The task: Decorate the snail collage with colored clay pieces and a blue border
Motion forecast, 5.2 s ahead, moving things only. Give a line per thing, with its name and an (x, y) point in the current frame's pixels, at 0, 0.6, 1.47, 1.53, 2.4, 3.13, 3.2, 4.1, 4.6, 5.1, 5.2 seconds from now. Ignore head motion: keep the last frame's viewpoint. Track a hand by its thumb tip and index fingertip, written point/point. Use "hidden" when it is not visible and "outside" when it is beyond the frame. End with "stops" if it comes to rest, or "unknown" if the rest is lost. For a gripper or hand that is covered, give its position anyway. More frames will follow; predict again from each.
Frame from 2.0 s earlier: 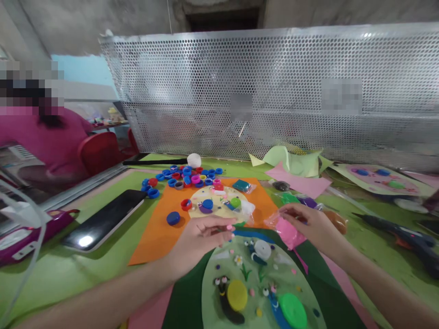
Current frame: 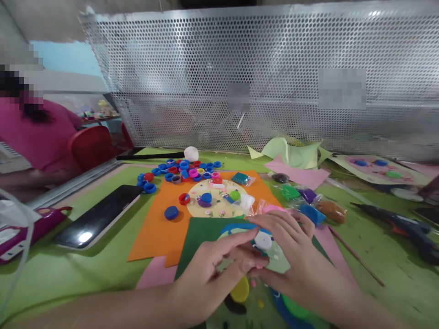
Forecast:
small pink clay piece: (259, 267) hidden hidden hidden hidden (266, 266) (268, 269) (274, 271) (266, 268) (263, 256) (263, 256)
left hand: (253, 264)/(262, 234) (260, 290)/(275, 239) (286, 318)/(290, 241) (277, 307)/(282, 236) (289, 324)/(301, 248) (262, 281)/(248, 217) (264, 280)/(249, 216) (271, 288)/(265, 216) (268, 268)/(254, 217) (265, 259)/(253, 219) (264, 257)/(252, 220)
right hand: (257, 262)/(249, 226) (257, 255)/(249, 224) (255, 257)/(241, 221) (257, 256)/(246, 219) (251, 267)/(234, 231) (264, 268)/(247, 231) (266, 267)/(248, 232) (268, 274)/(250, 235) (263, 284)/(251, 241) (268, 261)/(258, 255) (267, 257)/(260, 256)

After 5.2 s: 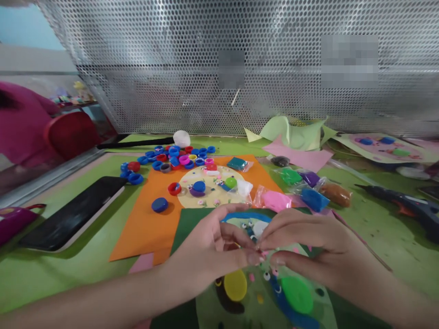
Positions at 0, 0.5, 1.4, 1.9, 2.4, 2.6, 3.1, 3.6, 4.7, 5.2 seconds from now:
small pink clay piece: (263, 255) (262, 251) (255, 242) (254, 242) (253, 240) (252, 240) (251, 237) hidden hidden (249, 237)
left hand: (263, 257)/(249, 210) (260, 259)/(252, 212) (227, 253)/(247, 214) (233, 267)/(255, 218) (233, 271)/(255, 214) (233, 269)/(256, 215) (230, 264)/(254, 213) (232, 266)/(258, 219) (239, 263)/(258, 215) (241, 258)/(257, 206)
right hand: (267, 257)/(258, 256) (265, 245)/(263, 251) (262, 234)/(259, 238) (264, 239)/(257, 239) (265, 235)/(259, 239) (266, 235)/(259, 240) (272, 241)/(263, 244) (279, 242)/(264, 246) (282, 242)/(263, 228) (280, 243)/(257, 229)

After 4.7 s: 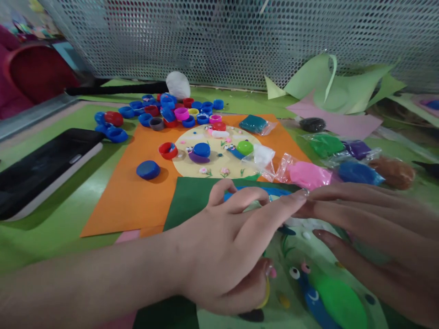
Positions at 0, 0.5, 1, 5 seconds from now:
left hand: (258, 258)/(302, 196) (261, 250)/(299, 181) (257, 245)/(303, 190) unknown
right hand: (328, 235)/(299, 214) (325, 236)/(290, 214) (325, 238)/(288, 216) (275, 220)/(261, 188)

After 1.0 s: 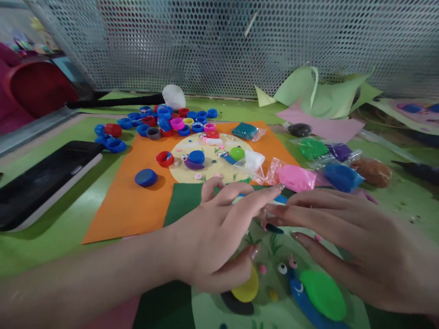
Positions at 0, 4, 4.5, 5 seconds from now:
right hand: (306, 234)/(273, 216) (265, 221)/(250, 191) (266, 218)/(250, 194) (273, 211)/(254, 194)

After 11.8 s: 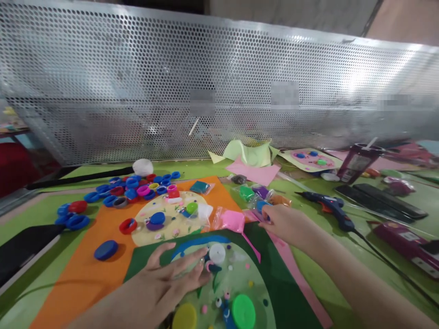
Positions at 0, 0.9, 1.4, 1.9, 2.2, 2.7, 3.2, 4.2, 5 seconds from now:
bag of brown clay: (279, 200) (279, 202) (278, 198) (277, 202) (278, 201) (290, 191) (231, 203) stops
left hand: (185, 314)/(206, 271) (171, 266)/(176, 230) (172, 264)/(185, 256) (163, 269)/(166, 284) (165, 278)/(166, 294) (169, 271)/(180, 271) (173, 267)/(186, 266) unknown
right hand: (262, 223)/(265, 220) (274, 194)/(275, 189) (272, 201)/(273, 197) (273, 203)/(271, 203) (275, 204)/(270, 202) (290, 196)/(285, 190) (254, 199)/(251, 188) (254, 206)/(250, 198) (207, 273)/(199, 229)

